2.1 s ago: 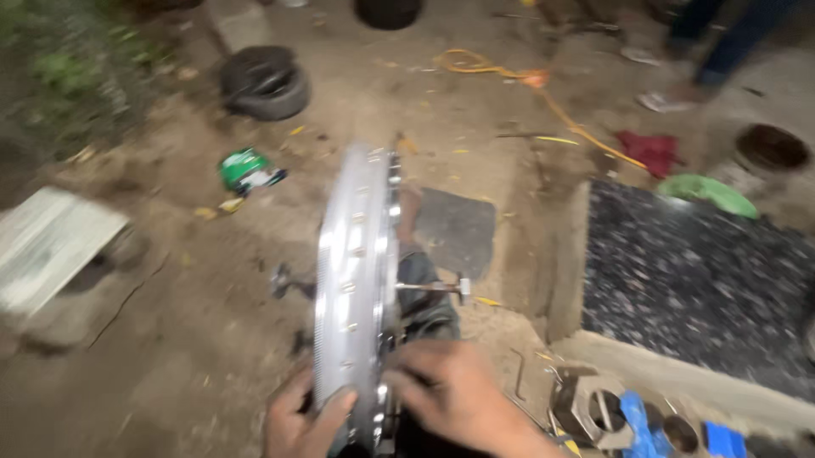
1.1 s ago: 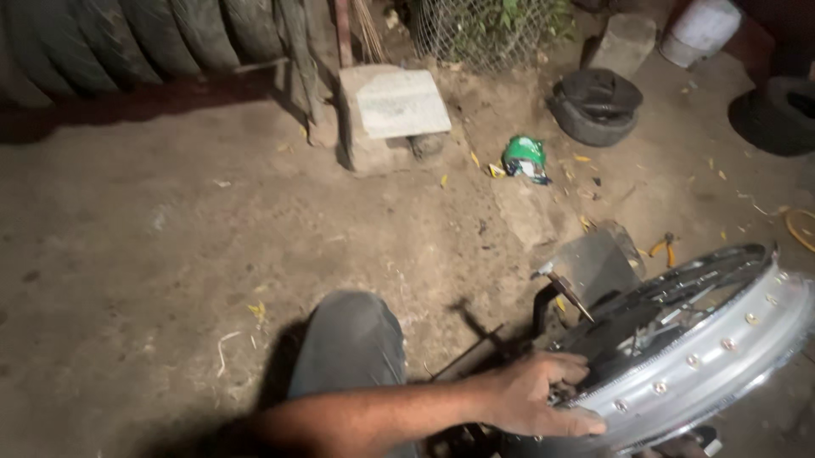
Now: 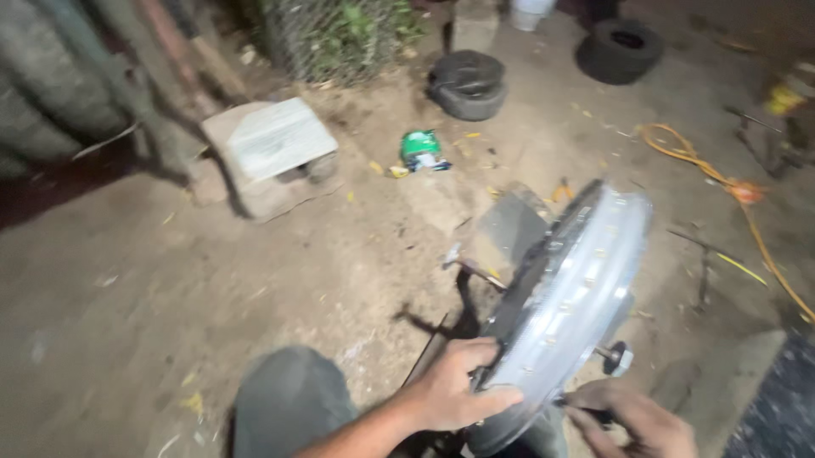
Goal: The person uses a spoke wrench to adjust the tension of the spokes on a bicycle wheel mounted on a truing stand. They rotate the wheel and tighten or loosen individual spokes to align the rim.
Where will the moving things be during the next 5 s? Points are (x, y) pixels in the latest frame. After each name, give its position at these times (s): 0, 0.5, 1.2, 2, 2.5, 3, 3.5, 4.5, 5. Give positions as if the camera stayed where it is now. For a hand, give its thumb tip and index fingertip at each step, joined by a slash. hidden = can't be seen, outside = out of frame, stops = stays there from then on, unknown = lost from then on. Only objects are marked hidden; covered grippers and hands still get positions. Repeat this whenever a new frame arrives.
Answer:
silver spoked wheel: (567, 312) (528, 311) (506, 312) (512, 308) (514, 303) (501, 313) (488, 306) (502, 310) (497, 313)
small metal spoke wrench: (570, 405) hidden hidden (514, 393) (527, 376) (501, 397) (522, 419) (485, 413) (530, 417)
left hand: (512, 397)/(511, 372) (490, 394)/(501, 364) (474, 371)/(460, 357) (483, 382)/(494, 365) (479, 392)/(498, 372) (467, 388)/(461, 342) (441, 390)/(449, 357) (459, 392)/(460, 352) (454, 398)/(452, 349)
right hand: (571, 407)/(579, 399) (507, 413)/(506, 383) (504, 389)/(510, 369) (508, 393)/(508, 384) (510, 382)/(511, 388) (502, 407)/(496, 406) (512, 418)/(518, 424) (491, 433)/(485, 423) (522, 423)/(522, 404)

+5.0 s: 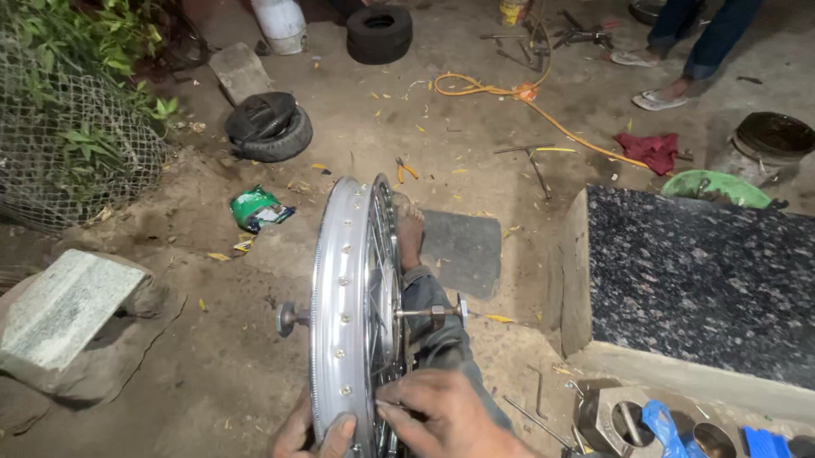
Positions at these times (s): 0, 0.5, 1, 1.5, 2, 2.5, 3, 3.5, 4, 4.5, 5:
small metal spoke wrench: (390, 405) (381, 421) (389, 388) (386, 392) (395, 393) (390, 418) (382, 354) (383, 408) (390, 413) (393, 406) (385, 356)
left hand: (344, 419)/(330, 372) (342, 416)/(332, 387) (342, 419)/(330, 379) (346, 420)/(346, 386) (348, 419)/(346, 377) (345, 424)/(344, 383) (336, 417)/(321, 390) (339, 408)/(338, 382) (340, 415)/(338, 381) (342, 420)/(341, 380) (344, 425)/(343, 385)
right hand: (382, 416)/(379, 396) (377, 432)/(369, 418) (387, 402)/(387, 389) (387, 405)/(387, 392) (397, 415)/(402, 391) (399, 430)/(401, 411) (388, 389)/(399, 379) (382, 418)/(388, 414) (389, 430)/(396, 418) (387, 418)/(388, 405) (375, 377)/(382, 372)

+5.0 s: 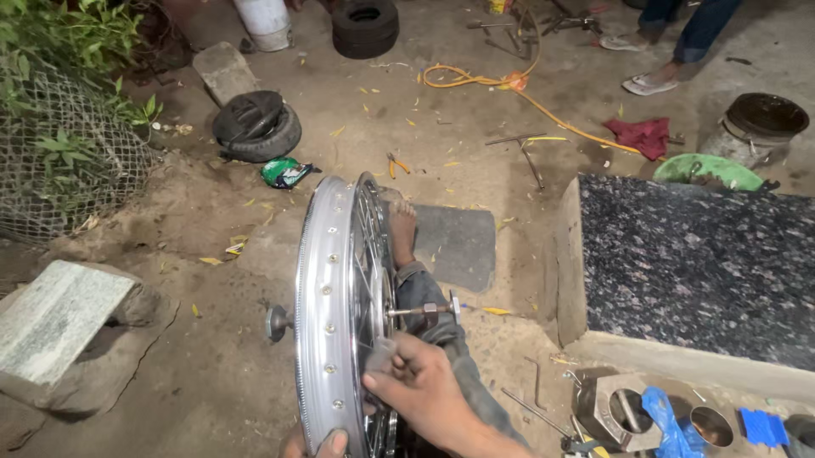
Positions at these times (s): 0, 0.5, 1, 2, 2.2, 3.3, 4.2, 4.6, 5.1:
small metal spoke wrench: (379, 360) (400, 389) (387, 406) (380, 428) (379, 433) (378, 400) (375, 400) (368, 385) (372, 384)
left hand: (343, 430)/(342, 390) (341, 426)/(332, 385) (339, 419)/(309, 380) (337, 422)/(321, 384) (334, 419)/(317, 381) (339, 430)/(320, 390) (333, 408)/(321, 380) (335, 422)/(325, 388) (335, 426)/(334, 387)
right hand: (370, 381)/(377, 376) (374, 416)/(383, 411) (394, 416)/(394, 417) (383, 452)/outside (377, 444)/(373, 436) (392, 402)/(399, 393) (366, 418)/(374, 411) (368, 396)/(372, 386) (365, 406)/(369, 394)

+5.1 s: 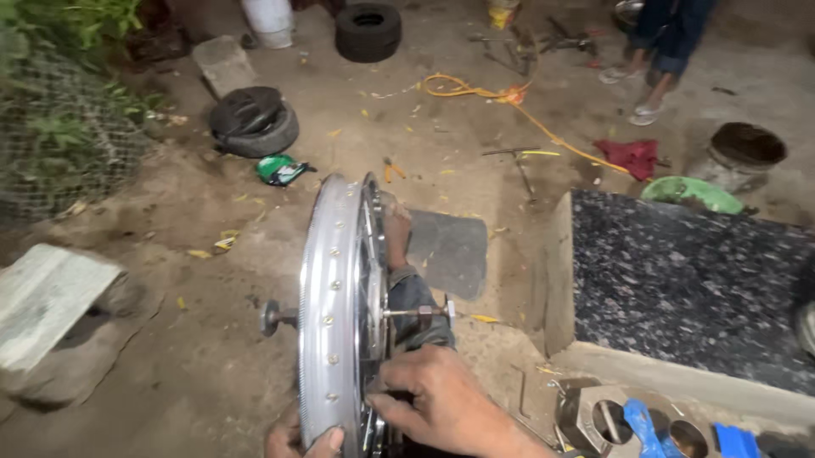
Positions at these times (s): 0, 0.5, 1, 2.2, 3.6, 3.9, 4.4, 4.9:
small metal spoke wrench: (379, 385) (373, 422) (377, 393) (392, 367) (390, 400) (378, 339) (394, 376) (375, 417)
left hand: (332, 427)/(331, 388) (336, 435)/(335, 391) (327, 430)/(318, 395) (331, 427)/(328, 385) (338, 425)/(336, 385) (336, 429)/(346, 393) (339, 435)/(343, 394) (335, 416)/(325, 372)
right hand: (373, 407)/(377, 396) (377, 440)/(372, 425) (390, 402)/(400, 402) (369, 391)/(377, 392) (382, 404)/(378, 400) (370, 359)/(370, 362) (366, 401)/(373, 401) (384, 428)/(379, 410)

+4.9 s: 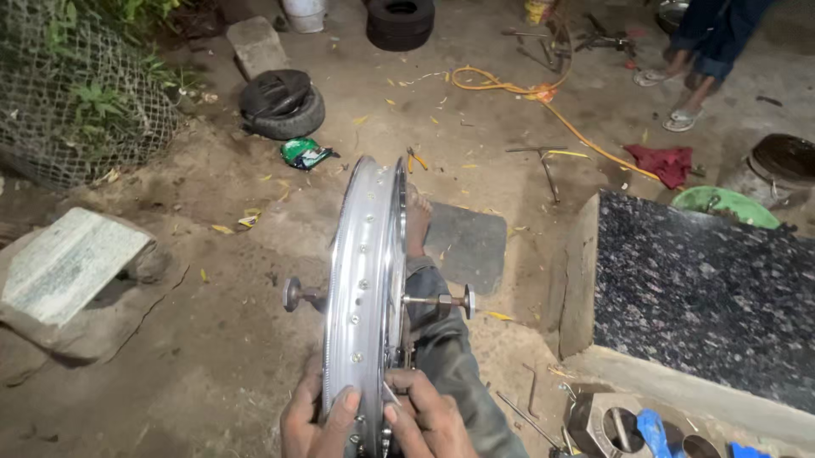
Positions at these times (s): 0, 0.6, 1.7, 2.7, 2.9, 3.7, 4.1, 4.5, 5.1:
small metal spoke wrench: (392, 396) (417, 397) (400, 356) (398, 370) (393, 363) (396, 407) (406, 361) (417, 386) (401, 337)
left hand: (354, 392)/(345, 349) (357, 399)/(346, 361) (355, 405)/(343, 369) (355, 409)/(351, 368) (350, 410)/(347, 367) (349, 413)/(340, 372) (344, 400)/(333, 354) (356, 393)/(356, 367) (351, 406)/(356, 365)
right hand: (402, 407)/(396, 389) (414, 414)/(399, 395) (413, 373)/(409, 343) (406, 384)/(395, 361) (407, 382)/(398, 361) (402, 422)/(419, 408) (414, 383)/(430, 380) (404, 388)/(408, 389) (390, 358)/(395, 361)

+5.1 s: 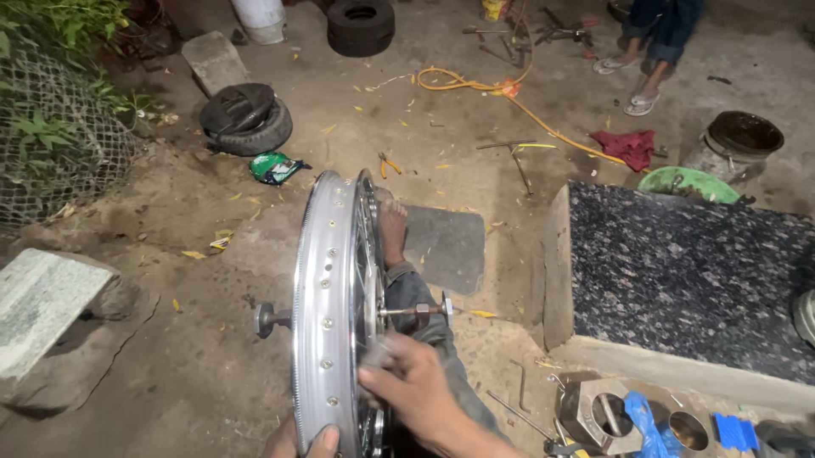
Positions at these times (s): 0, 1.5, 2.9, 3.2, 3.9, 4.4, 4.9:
small metal spoke wrench: (378, 355) (403, 400) (373, 403) (374, 391) (387, 387) (380, 388) (373, 434)
left hand: (332, 430)/(336, 386) (331, 433)/(329, 388) (326, 428)/(308, 383) (328, 437)/(313, 389) (333, 428)/(318, 374) (329, 439)/(333, 390) (336, 434)/(323, 387)
right hand: (367, 378)/(373, 380) (382, 412)/(387, 417) (366, 413)/(359, 385) (379, 400)/(380, 382) (387, 397)/(385, 389) (382, 413)/(379, 382) (366, 447)/(357, 423)

